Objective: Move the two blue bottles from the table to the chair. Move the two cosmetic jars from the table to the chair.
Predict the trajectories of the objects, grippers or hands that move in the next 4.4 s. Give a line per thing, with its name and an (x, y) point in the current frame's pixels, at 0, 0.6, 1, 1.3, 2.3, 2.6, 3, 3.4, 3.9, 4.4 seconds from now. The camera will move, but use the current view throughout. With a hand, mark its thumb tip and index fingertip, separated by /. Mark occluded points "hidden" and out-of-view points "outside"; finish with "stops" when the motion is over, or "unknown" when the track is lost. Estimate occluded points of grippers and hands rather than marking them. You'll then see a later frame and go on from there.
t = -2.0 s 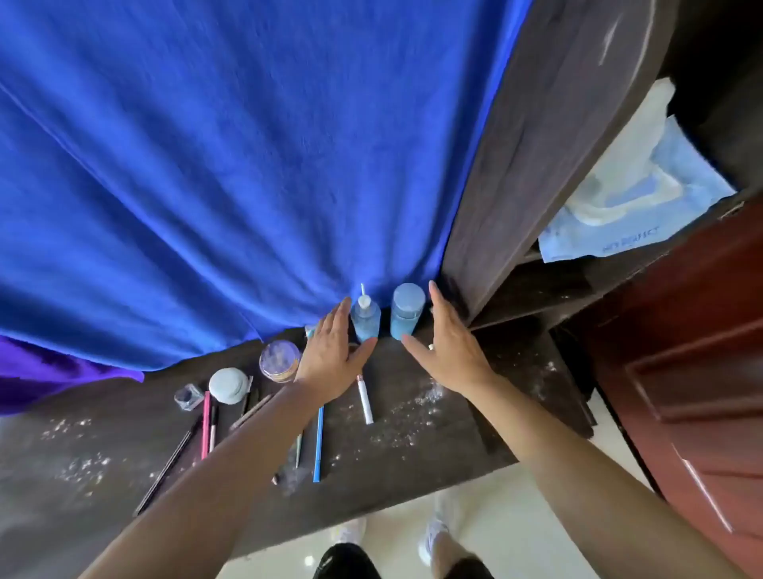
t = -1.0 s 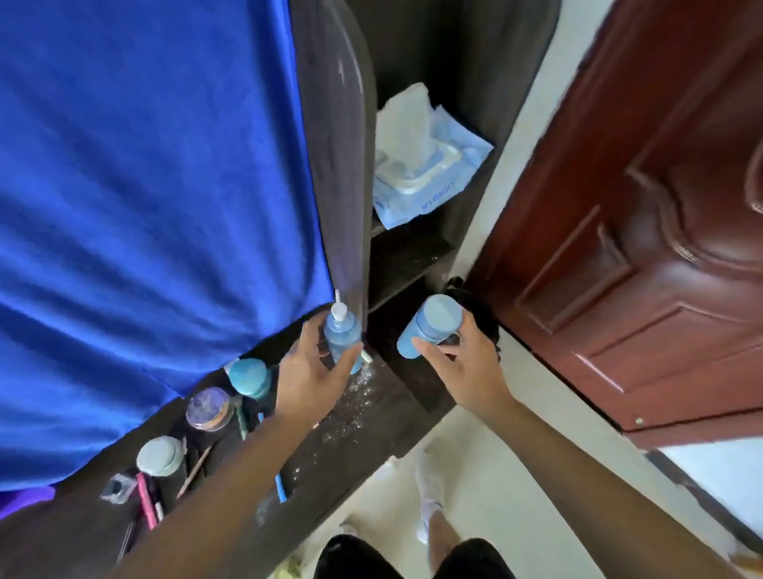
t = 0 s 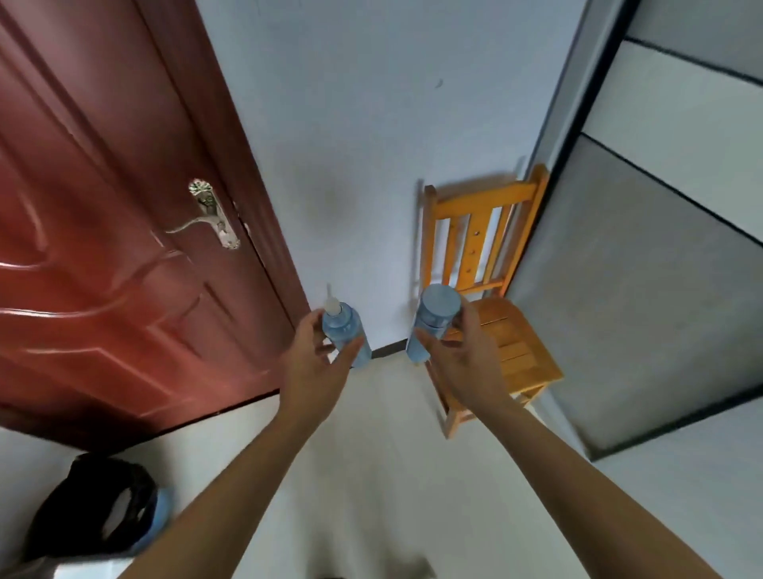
blue pump bottle: (345, 331) (443, 220) (448, 266) (443, 299) (441, 315) stops
blue bottle with flat cap: (434, 320) (500, 221) (500, 255) (478, 285) (460, 309) stops
left hand: (360, 339)/(337, 309) (455, 219)/(439, 209) (458, 262)/(443, 258) (453, 294)/(440, 291) (432, 240)/(418, 229) (401, 152)/(380, 129) (332, 341)/(262, 338) unknown
right hand: (416, 330)/(444, 293) (486, 223)/(508, 206) (491, 254)/(502, 243) (472, 287)/(480, 275) (477, 231)/(480, 217) (463, 141)/(462, 115) (362, 243)/(334, 194) outside unknown

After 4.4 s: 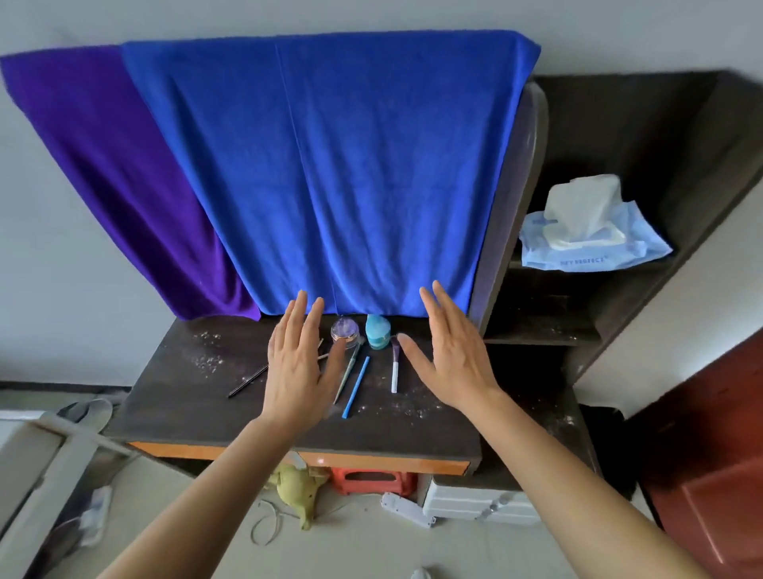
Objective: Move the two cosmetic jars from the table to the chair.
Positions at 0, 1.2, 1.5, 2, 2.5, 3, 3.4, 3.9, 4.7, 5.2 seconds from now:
rose-gold lidded cosmetic jar: (346, 332) (342, 331) (340, 305) (451, 294) outside hidden hidden hidden hidden hidden
teal cosmetic jar: (378, 331) (380, 332) (399, 313) (535, 347) hidden hidden hidden hidden hidden hidden
left hand: (341, 339)/(319, 304) (348, 338)/(339, 320) (348, 316)/(339, 292) (455, 313)/(460, 277) outside unknown
right hand: (404, 336)/(427, 289) (366, 344)/(385, 316) (379, 322)/(404, 292) (494, 344)/(557, 322) unknown

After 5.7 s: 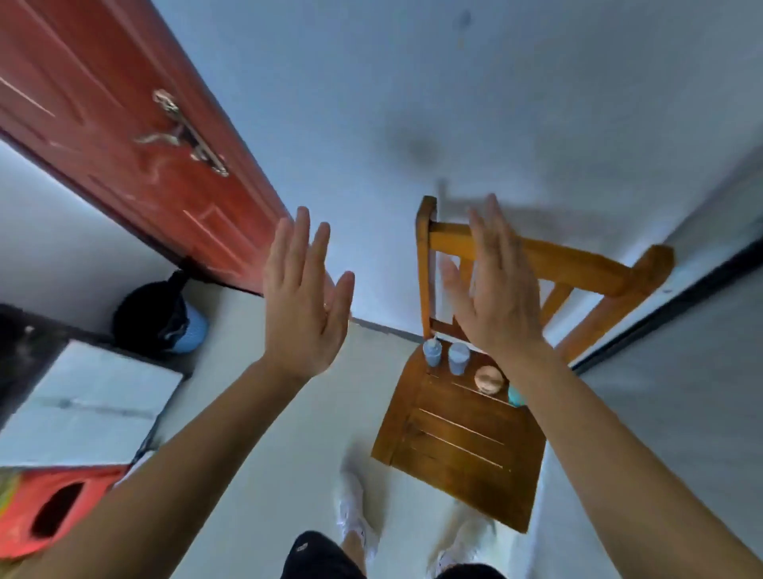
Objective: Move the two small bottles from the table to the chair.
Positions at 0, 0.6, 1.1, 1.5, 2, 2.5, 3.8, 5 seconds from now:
small clear square bottle with dark center: outside outside outside outside outside outside outside (130, 407)
small round white-lidded bottle: outside outside outside outside outside outside outside (208, 505)
left hand: (344, 273)/(322, 230) outside outside outside outside outside outside (143, 430)/(148, 397)
right hand: (444, 255)/(471, 205) outside outside outside outside outside outside (191, 494)/(228, 482)

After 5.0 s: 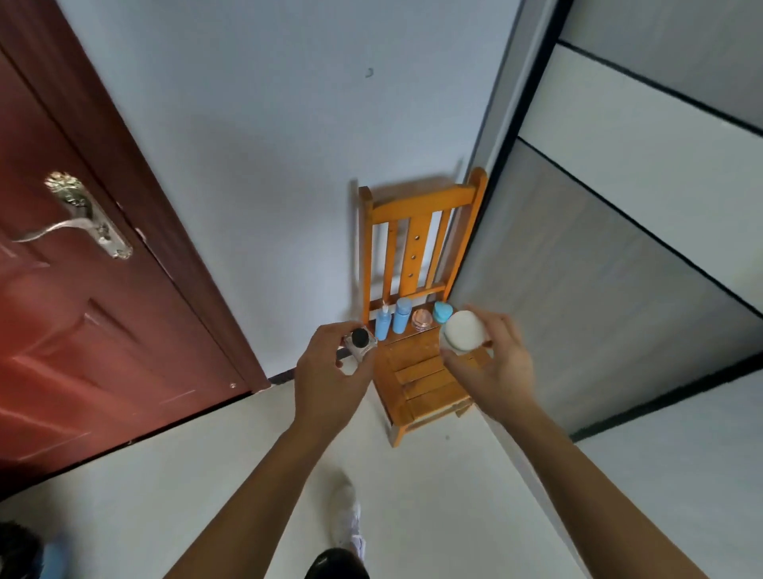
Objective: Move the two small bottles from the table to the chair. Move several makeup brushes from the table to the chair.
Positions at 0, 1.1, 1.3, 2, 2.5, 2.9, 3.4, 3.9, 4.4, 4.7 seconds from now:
small clear square bottle with dark center: (359, 341) (392, 347) (387, 348) stops
small round white-lidded bottle: (463, 332) (418, 337) (407, 340) stops
left hand: (377, 352)/(363, 328) (398, 341)/(392, 340) (393, 345)/(387, 341) (361, 322)/(348, 314) (208, 331)/(154, 319) unknown
right hand: (440, 353)/(465, 306) (411, 345)/(416, 326) (403, 350)/(407, 330) (402, 314)/(411, 298) (300, 244)/(296, 215) outside unknown

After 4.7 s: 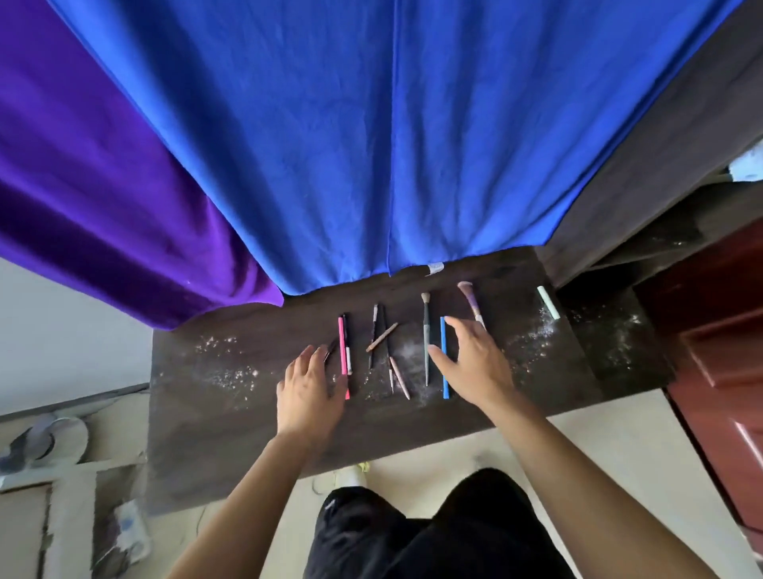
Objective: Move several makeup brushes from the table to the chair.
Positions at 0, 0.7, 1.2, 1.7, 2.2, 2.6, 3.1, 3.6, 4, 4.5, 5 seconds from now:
pink and black makeup brush bunch: (345, 352) (353, 350) (351, 354) (357, 304) (579, 356) outside hidden hidden outside outside outside
blue and green makeup brush bunch: (436, 350) (422, 346) (422, 352) (438, 322) (633, 499) outside hidden hidden outside outside outside
left hand: (340, 378)/(323, 348) (353, 360)/(348, 355) (353, 358)/(352, 355) (359, 312)/(361, 308) (560, 368)/(566, 365) outside unknown
right hand: (433, 345)/(448, 317) (417, 348)/(426, 341) (417, 352)/(422, 351) (432, 318)/(438, 318) (628, 487)/(632, 499) outside unknown

